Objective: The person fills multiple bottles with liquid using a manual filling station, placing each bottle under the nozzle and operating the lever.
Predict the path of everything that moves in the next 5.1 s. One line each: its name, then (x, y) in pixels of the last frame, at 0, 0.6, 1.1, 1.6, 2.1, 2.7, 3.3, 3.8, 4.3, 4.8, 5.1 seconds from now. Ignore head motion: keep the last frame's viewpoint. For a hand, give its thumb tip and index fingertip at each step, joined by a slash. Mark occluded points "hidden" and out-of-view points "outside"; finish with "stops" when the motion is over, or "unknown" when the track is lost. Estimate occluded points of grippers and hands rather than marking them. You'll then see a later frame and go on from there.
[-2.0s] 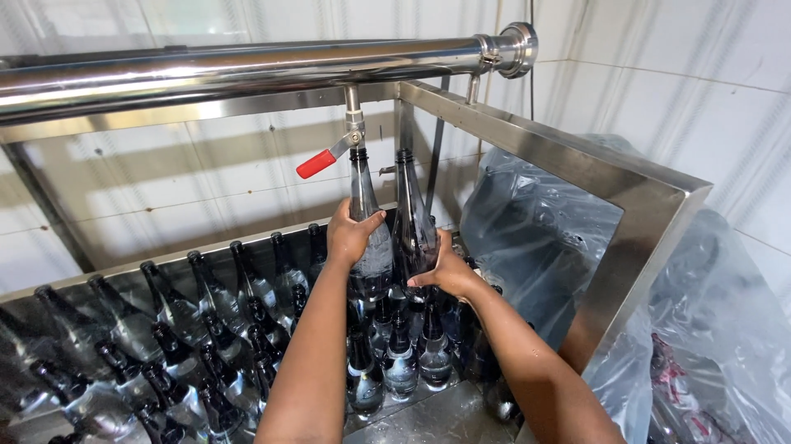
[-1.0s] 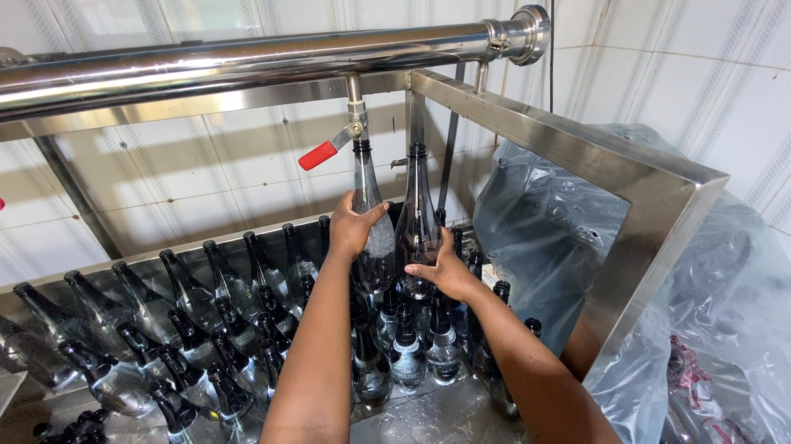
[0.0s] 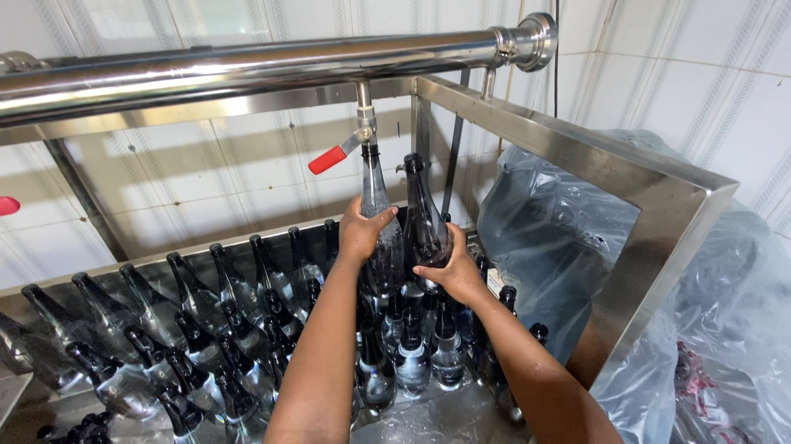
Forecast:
clear dark-necked bottle: (379, 229) (371, 237) (348, 239) (352, 232) (162, 329) (150, 420) (172, 415) (172, 415) hidden hidden hidden
clear dark-necked bottle: (425, 227) (415, 224) (402, 222) (408, 222) (382, 226) (402, 231) (412, 238) (408, 240) (404, 235) (383, 231) (365, 240)
pile of black bottle caps: (80, 432) (80, 432) (80, 432) (80, 432) (80, 432) (80, 432) (80, 432) outside hidden hidden hidden
left hand: (401, 208)/(381, 205) (389, 223)/(367, 219) (369, 231)/(346, 224) (367, 238)/(343, 224) (192, 317)/(153, 311) (163, 399)/(124, 400) (157, 432)/(134, 417) outside (267, 303)/(259, 272) (409, 226)/(375, 216) (384, 226)/(352, 215)
right hand: (412, 266)/(447, 224) (415, 261)/(443, 218) (395, 259)/(424, 217) (403, 260)/(432, 218) (364, 253)/(399, 217) (389, 266)/(414, 229) (403, 266)/(422, 229) (395, 272)/(420, 233) (379, 275)/(422, 234) (435, 324)/(463, 268) (751, 429)/(739, 436)

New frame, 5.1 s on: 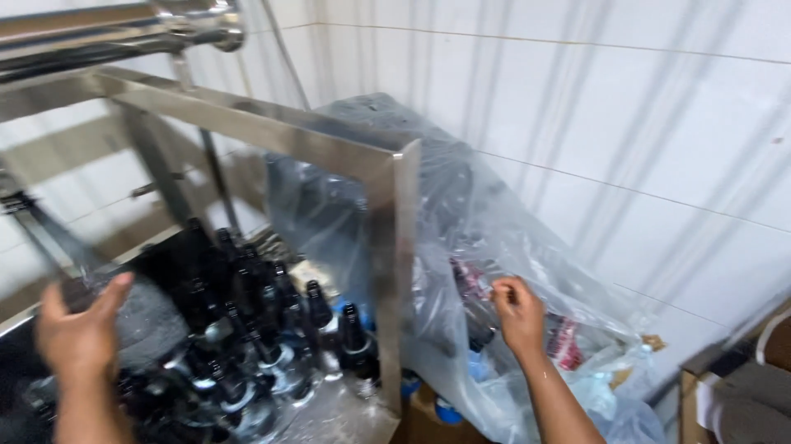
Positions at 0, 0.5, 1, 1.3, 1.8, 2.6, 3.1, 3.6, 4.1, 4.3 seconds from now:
clear dark-necked bottle: (105, 302) (102, 319) (99, 304) (107, 296) (126, 286) (117, 285) (108, 291) stops
clear dark-necked bottle: hidden hidden (478, 303) (521, 331) (483, 348) (184, 255) (179, 263) (176, 271) stops
left hand: (127, 274)/(67, 280) (100, 280)/(103, 287) (113, 275)/(73, 279) (120, 272)/(71, 276) (139, 270)/(87, 274) (143, 267)/(97, 267) (129, 269)/(84, 270) (122, 268)/(75, 270) (126, 268)/(80, 270) (128, 268)/(84, 269)
right hand: (495, 291)/(492, 299) (471, 327)/(480, 306) (469, 326)/(483, 289) (533, 329)/(535, 317) (515, 403)/(481, 341) (181, 323)/(207, 237) (176, 323)/(198, 241) (168, 329)/(190, 245) (170, 333)/(192, 245) (173, 334)/(193, 248)

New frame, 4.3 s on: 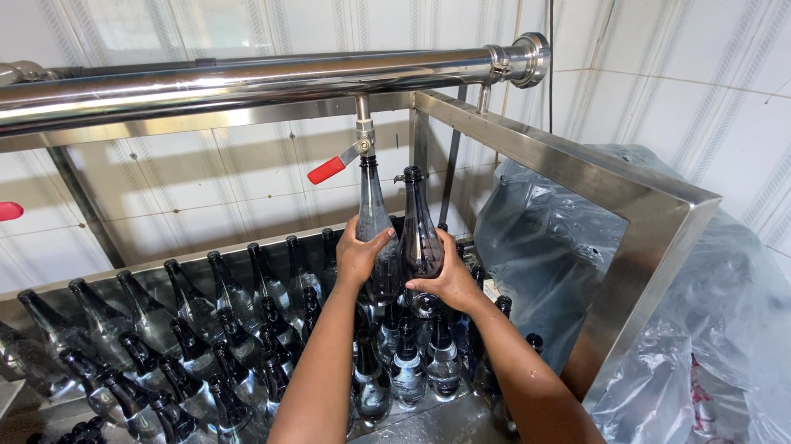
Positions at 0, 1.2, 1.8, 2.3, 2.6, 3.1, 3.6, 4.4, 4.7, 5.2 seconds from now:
clear dark-necked bottle: (378, 236) (342, 246) (340, 254) (84, 410) outside outside hidden hidden hidden hidden
clear dark-necked bottle: (421, 242) (397, 226) (397, 230) (387, 234) (393, 240) (399, 249) (383, 247) (356, 259) (358, 254) (367, 250)
left hand: (396, 226)/(369, 217) (363, 255)/(331, 237) (357, 266)/(326, 245) (122, 398)/(62, 394) outside outside (365, 249)/(341, 222) (371, 227)/(348, 244) (374, 231)/(344, 220) (376, 227)/(356, 215)
right hand: (404, 283)/(435, 229) (391, 266)/(416, 221) (390, 268)/(415, 224) (369, 263)/(396, 224) (379, 260)/(402, 225) (380, 269)/(414, 228) (364, 272)/(401, 229) outside outside outside

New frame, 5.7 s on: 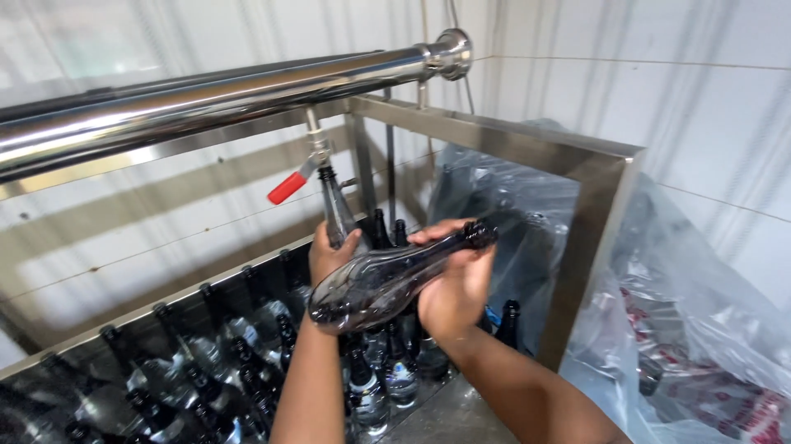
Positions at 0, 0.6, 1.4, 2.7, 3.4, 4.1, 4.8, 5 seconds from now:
clear dark-necked bottle: (344, 234) (343, 239) (344, 248) (342, 247) (341, 247) (342, 246) (317, 265) (314, 261)
clear dark-necked bottle: (383, 284) (406, 230) (392, 228) (393, 229) (393, 230) (387, 229) (357, 231) (359, 230)
left hand: (361, 229)/(337, 221) (360, 232)/(334, 224) (352, 229)/(330, 224) (354, 229)/(330, 222) (355, 228)/(330, 222) (357, 227)/(333, 223) (339, 255)/(306, 250) (338, 252)/(298, 246)
right hand: (465, 259)/(463, 227) (371, 276)/(427, 213) (383, 266)/(408, 211) (385, 266)/(409, 212) (384, 264)/(409, 213) (382, 267)/(400, 214) (362, 269)/(373, 217) (361, 270)/(372, 218)

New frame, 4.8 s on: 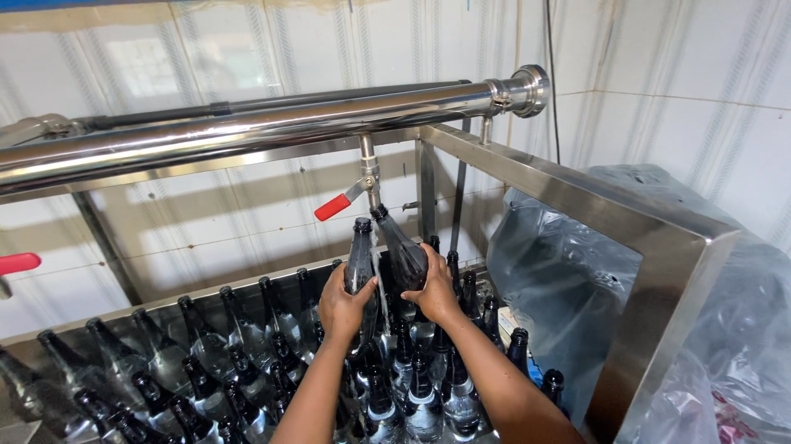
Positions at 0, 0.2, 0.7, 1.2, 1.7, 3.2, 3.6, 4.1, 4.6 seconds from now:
clear dark-necked bottle: (360, 281) (358, 277) (361, 271) (136, 387) outside hidden hidden hidden hidden
clear dark-necked bottle: (405, 255) (407, 255) (416, 258) (389, 263) (424, 276) (390, 274) (370, 277) (366, 274) (381, 273)
left hand: (381, 276)/(353, 264) (380, 273)/(347, 260) (381, 278)/(351, 261) (171, 380)/(122, 369) outside (414, 250)/(388, 245) (381, 245)/(367, 244) (378, 249)/(365, 253) (395, 245)/(381, 248)
right hand: (404, 294)/(424, 244) (402, 294)/(423, 245) (416, 297)/(436, 246) (373, 297)/(401, 253) (421, 288)/(419, 266) (412, 351)/(438, 289) outside outside outside

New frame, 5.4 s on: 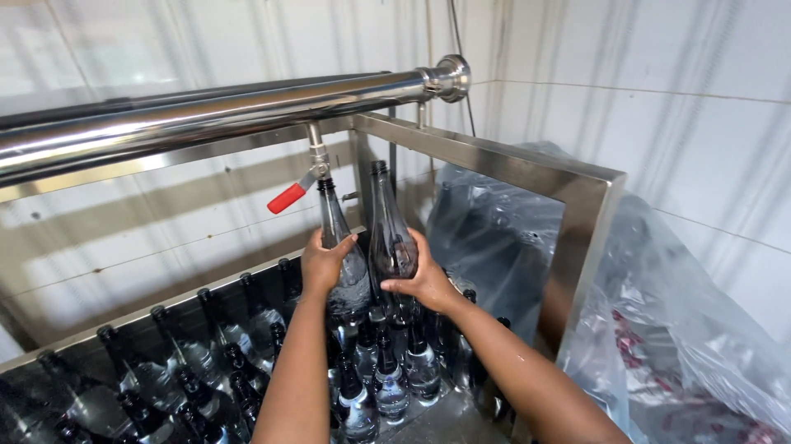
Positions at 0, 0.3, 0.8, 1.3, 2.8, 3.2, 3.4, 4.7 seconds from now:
clear dark-necked bottle: (342, 257) (338, 256) (337, 260) (337, 259) (336, 263) (335, 260) (336, 259) (314, 266)
clear dark-necked bottle: (392, 243) (382, 246) (380, 249) (381, 250) (384, 257) (373, 251) (372, 248) (365, 246)
left hand: (359, 237)/(338, 235) (357, 235)/(336, 236) (353, 236)/(334, 239) (353, 236)/(335, 239) (351, 238)/(327, 237) (350, 235)/(334, 237) (351, 234)/(335, 237) (335, 262)/(309, 259)
right hand: (375, 288)/(405, 227) (372, 277)/(394, 227) (377, 276)/(393, 232) (376, 278)/(393, 234) (374, 297)/(395, 240) (369, 288)/(384, 236) stops

